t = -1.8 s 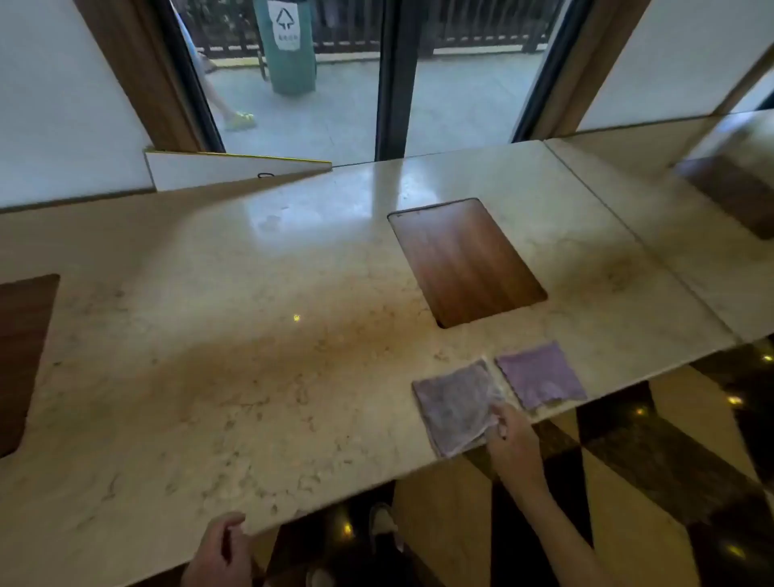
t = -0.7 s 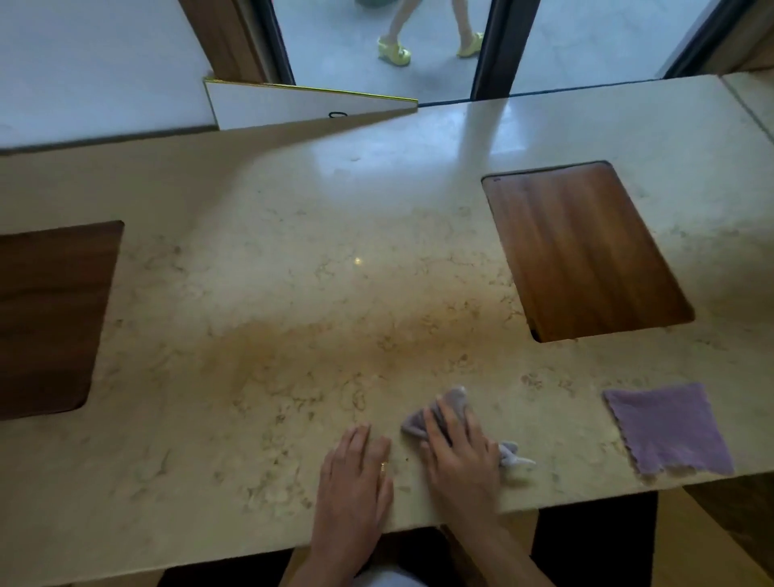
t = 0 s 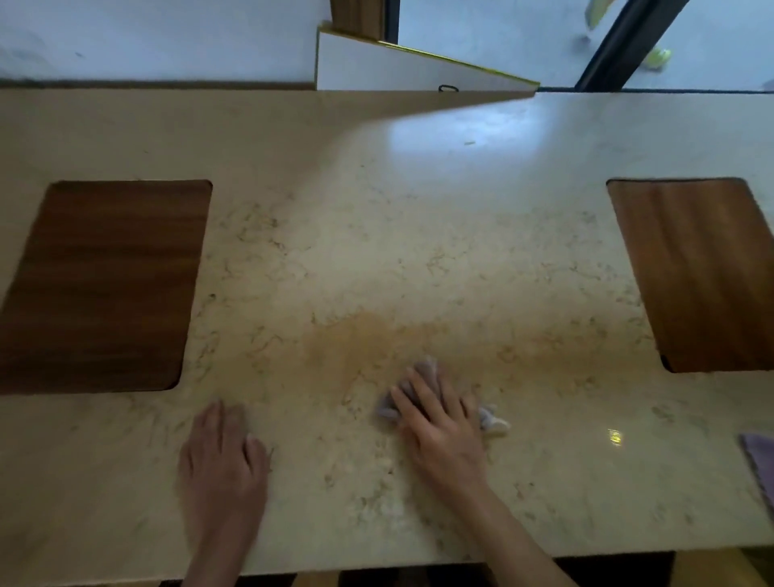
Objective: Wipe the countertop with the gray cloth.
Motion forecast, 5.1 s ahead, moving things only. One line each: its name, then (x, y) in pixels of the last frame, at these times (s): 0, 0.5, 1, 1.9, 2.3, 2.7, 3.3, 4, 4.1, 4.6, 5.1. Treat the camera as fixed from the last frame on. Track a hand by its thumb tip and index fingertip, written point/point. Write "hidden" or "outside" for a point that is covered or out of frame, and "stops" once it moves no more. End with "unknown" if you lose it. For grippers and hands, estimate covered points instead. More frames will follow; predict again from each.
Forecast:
gray cloth: (431, 402) (396, 332) (369, 321) (317, 281) (258, 367) (200, 445) (178, 378) (233, 463) (270, 515) (285, 457) (484, 358)
left hand: (249, 440)/(232, 416) (248, 439)/(233, 417) (247, 438)/(232, 413) (164, 408)/(157, 378) (160, 406)/(156, 381) (127, 414)/(137, 387) (105, 461)/(94, 432) (108, 462)/(95, 434) (115, 464)/(101, 434) (188, 456)/(176, 420) (189, 456)/(176, 422)
right hand: (404, 417)/(400, 387) (376, 352)/(374, 323) (355, 333)/(352, 304) (307, 289)/(311, 263) (269, 384)/(237, 368) (202, 479)/(168, 457) (183, 411)/(155, 376) (229, 503)/(202, 464) (273, 561)/(233, 535) (276, 495)/(253, 462) (459, 363)/(463, 332)

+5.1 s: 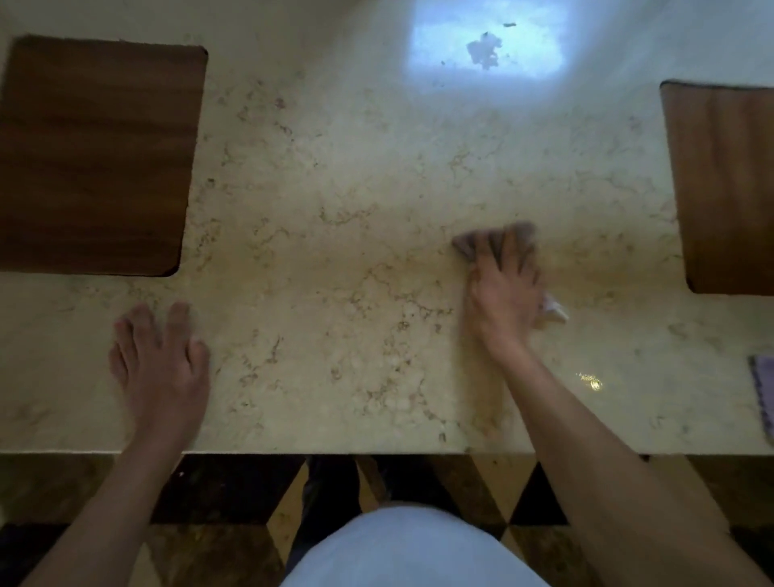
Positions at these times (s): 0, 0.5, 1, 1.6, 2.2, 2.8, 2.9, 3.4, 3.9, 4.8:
gray cloth: (504, 263) (660, 382) (612, 415) (455, 377) (165, 396) (204, 325) (218, 336) (295, 232) (398, 146) (488, 329)
left hand: (192, 343)/(177, 310) (398, 350)/(391, 307) (400, 351)/(394, 307) (340, 346)/(326, 311) (101, 365)/(110, 345) (122, 370)/(108, 347) (175, 354)/(160, 326) (246, 343)/(229, 315) (246, 341)/(226, 314) (398, 325)/(365, 296)
right hand: (476, 270)/(482, 239) (632, 374)/(644, 349) (590, 422)/(595, 384) (436, 406)/(432, 361) (143, 440)/(123, 424) (198, 364)/(170, 334) (216, 388)/(184, 370) (288, 261)/(267, 230) (381, 162)/(374, 133) (491, 356)/(462, 346)

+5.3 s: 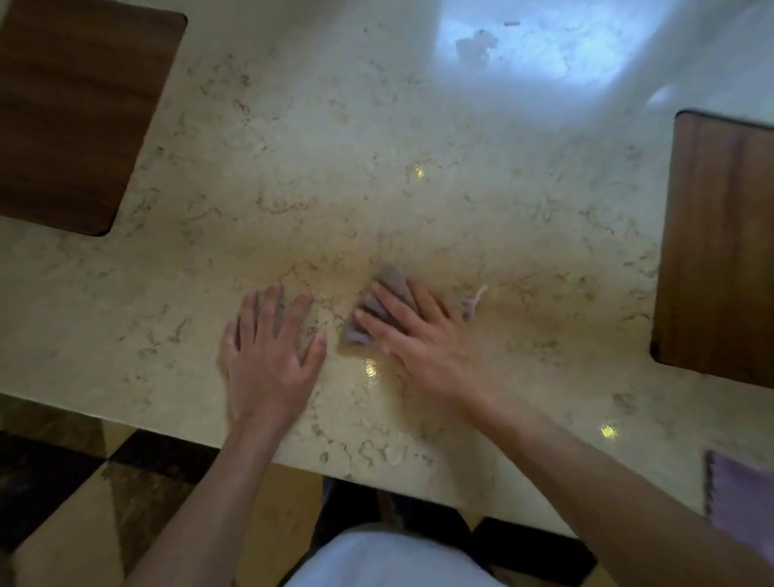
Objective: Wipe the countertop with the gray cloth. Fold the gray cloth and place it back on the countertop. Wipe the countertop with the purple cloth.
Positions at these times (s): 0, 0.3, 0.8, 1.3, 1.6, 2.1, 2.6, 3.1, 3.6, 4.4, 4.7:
gray cloth: (397, 310) (579, 243) (402, 396) (411, 411) (434, 419) (567, 502) (619, 480) (636, 481) (622, 474) stops
purple cloth: (743, 501) (743, 501) (743, 501) (743, 501) (743, 501) (743, 501) (743, 501) (743, 501) (737, 501) (525, 460) (466, 488)
left hand: (315, 334)/(298, 297) (315, 334)/(298, 296) (302, 346)/(294, 316) (369, 398)/(352, 397) (374, 406)/(368, 409) (524, 462)/(528, 469) (599, 430)/(607, 426) (662, 439)/(663, 422) (747, 447)/(739, 448) (467, 447)/(484, 455) (410, 455)/(423, 476)
right hand: (384, 344)/(365, 310) (558, 259)/(558, 222) (391, 421)/(394, 380) (426, 372)/(432, 375) (497, 392)/(511, 403) (683, 518)/(685, 516) (706, 454)/(716, 465) outside outside (615, 483)/(609, 486) (540, 490)/(534, 495)

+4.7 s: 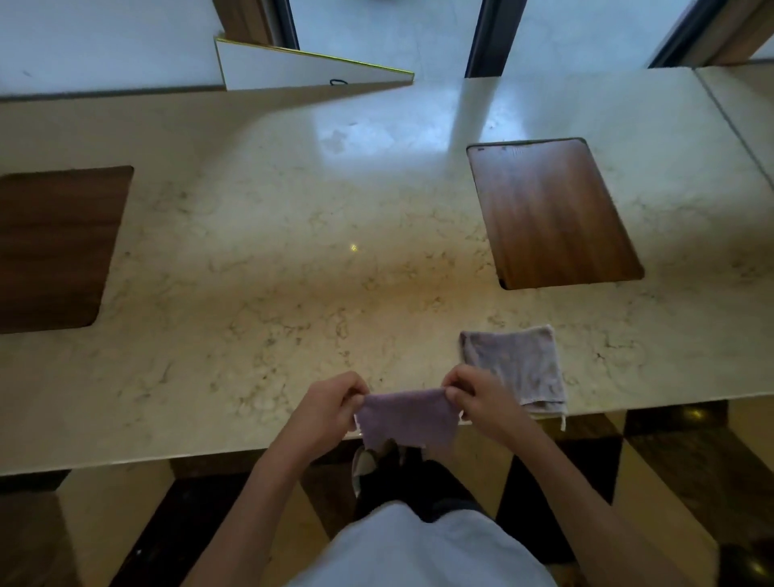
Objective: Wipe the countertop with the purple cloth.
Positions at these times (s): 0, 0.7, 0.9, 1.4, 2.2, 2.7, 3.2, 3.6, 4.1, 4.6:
purple cloth: (408, 419) (400, 393) (403, 397) (417, 410) (328, 400) (277, 410) (268, 403) (103, 403) (115, 387) (122, 327)
left hand: (354, 398)/(364, 404) (298, 371)/(299, 355) (233, 385)/(221, 355) (203, 384)/(204, 352) (202, 383)/(204, 353) (33, 398)/(34, 369) (39, 397)/(37, 366) (17, 398)/(31, 376) (49, 416)/(41, 401) (74, 408)/(51, 386)
right hand: (451, 392)/(446, 396) (404, 387)/(408, 365) (379, 375)/(398, 351) (387, 392)/(405, 364) (297, 381)/(332, 356) (246, 385)/(278, 359) (240, 371)/(276, 346) (40, 428)/(48, 399) (63, 427)/(40, 412) (86, 352)/(73, 319)

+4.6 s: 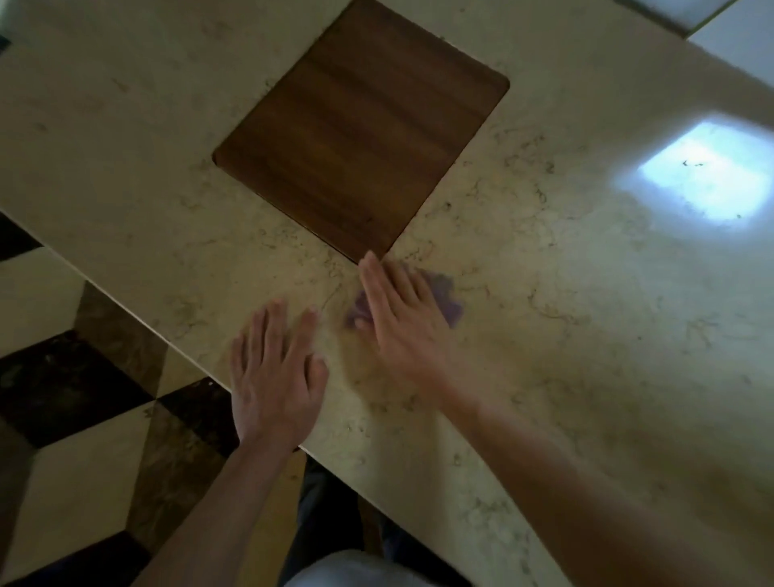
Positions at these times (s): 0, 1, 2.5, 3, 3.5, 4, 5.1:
purple cloth: (405, 303) (404, 303) (595, 299) (521, 414) (522, 498) (508, 453) (758, 378)
left hand: (313, 356)/(302, 311) (314, 354)/(301, 310) (316, 357)/(302, 312) (426, 383)/(413, 336) (447, 401)/(433, 355) (445, 400)/(433, 357) (560, 487)/(549, 436)
right hand: (363, 312)/(371, 261) (369, 328)/(363, 284) (554, 301)/(561, 269) (499, 444)/(479, 401) (505, 541)/(478, 496) (485, 488)/(471, 439) (718, 377)/(714, 336)

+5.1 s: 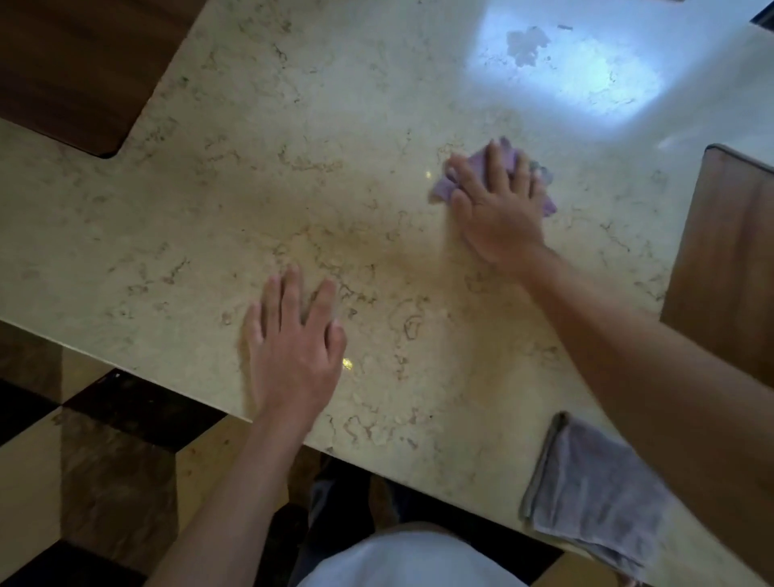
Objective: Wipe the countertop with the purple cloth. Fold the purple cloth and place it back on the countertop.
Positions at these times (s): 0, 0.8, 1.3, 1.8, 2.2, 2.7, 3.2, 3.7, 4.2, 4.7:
purple cloth: (495, 182) (427, 408) (587, 298) (614, 303) (581, 253) (482, 358) (440, 435) (434, 436) (497, 399) (748, 522)
left hand: (331, 322)/(320, 281) (332, 323)/(319, 280) (331, 323)/(320, 282) (472, 359)/(464, 312) (476, 356)/(462, 311) (374, 381)/(366, 335) (358, 416)/(358, 387) (382, 438)/(383, 442) (423, 378)/(434, 370) (668, 481)/(680, 463)
right hand: (457, 187)/(457, 155) (407, 448)/(384, 409) (552, 306)/(546, 269) (578, 321)/(574, 279) (544, 265)/(544, 232) (443, 372)/(453, 326) (517, 387)/(508, 366) (459, 386)/(461, 384) (571, 410)/(572, 377) outside

